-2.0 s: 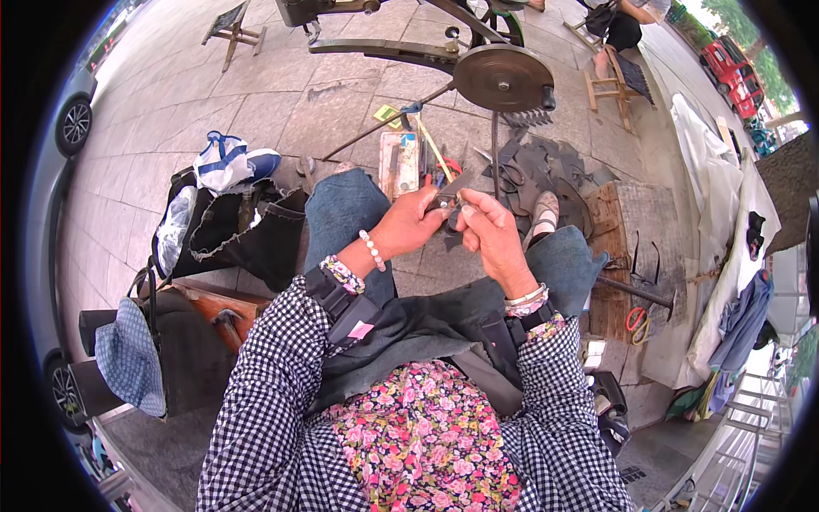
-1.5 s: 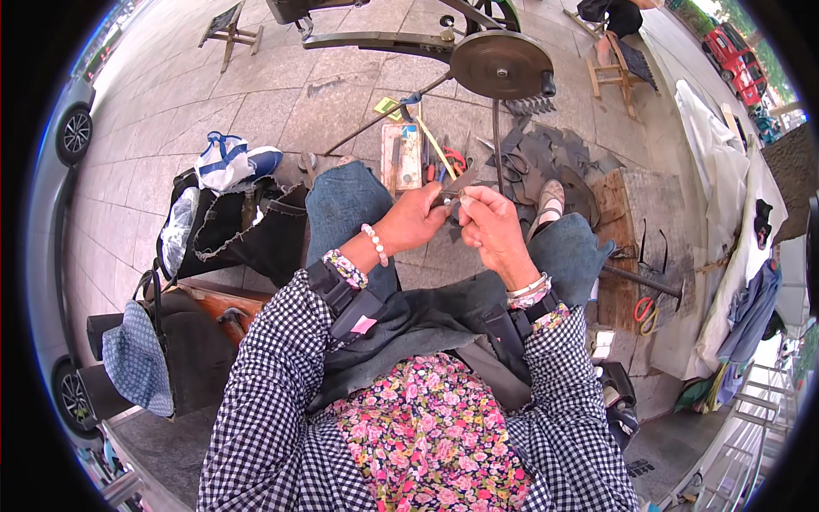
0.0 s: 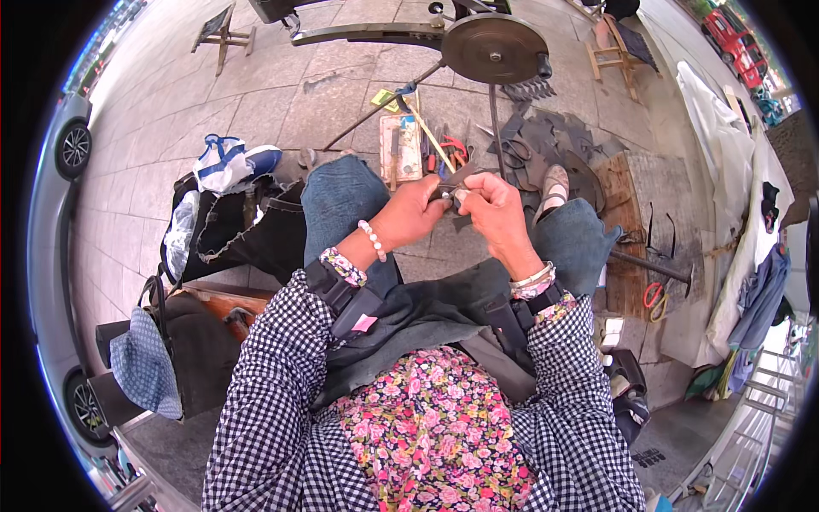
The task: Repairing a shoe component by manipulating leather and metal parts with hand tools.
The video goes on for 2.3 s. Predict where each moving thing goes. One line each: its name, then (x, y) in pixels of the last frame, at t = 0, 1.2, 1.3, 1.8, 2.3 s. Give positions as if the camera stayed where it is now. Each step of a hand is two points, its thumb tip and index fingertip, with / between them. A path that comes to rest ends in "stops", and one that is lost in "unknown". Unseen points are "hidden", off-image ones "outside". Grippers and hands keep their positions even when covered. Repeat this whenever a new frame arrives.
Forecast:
brown leather strap with metal stud: (450, 184) (420, 186) (419, 180) (421, 162) (421, 169)
long thin pale yellow stick tool: (433, 138) (506, 145) (506, 143) (511, 152) (513, 179)
right hand: (462, 196)/(461, 187) (469, 182)/(463, 178) (470, 180)/(461, 177) (470, 179)/(460, 180) (464, 192)/(463, 195)

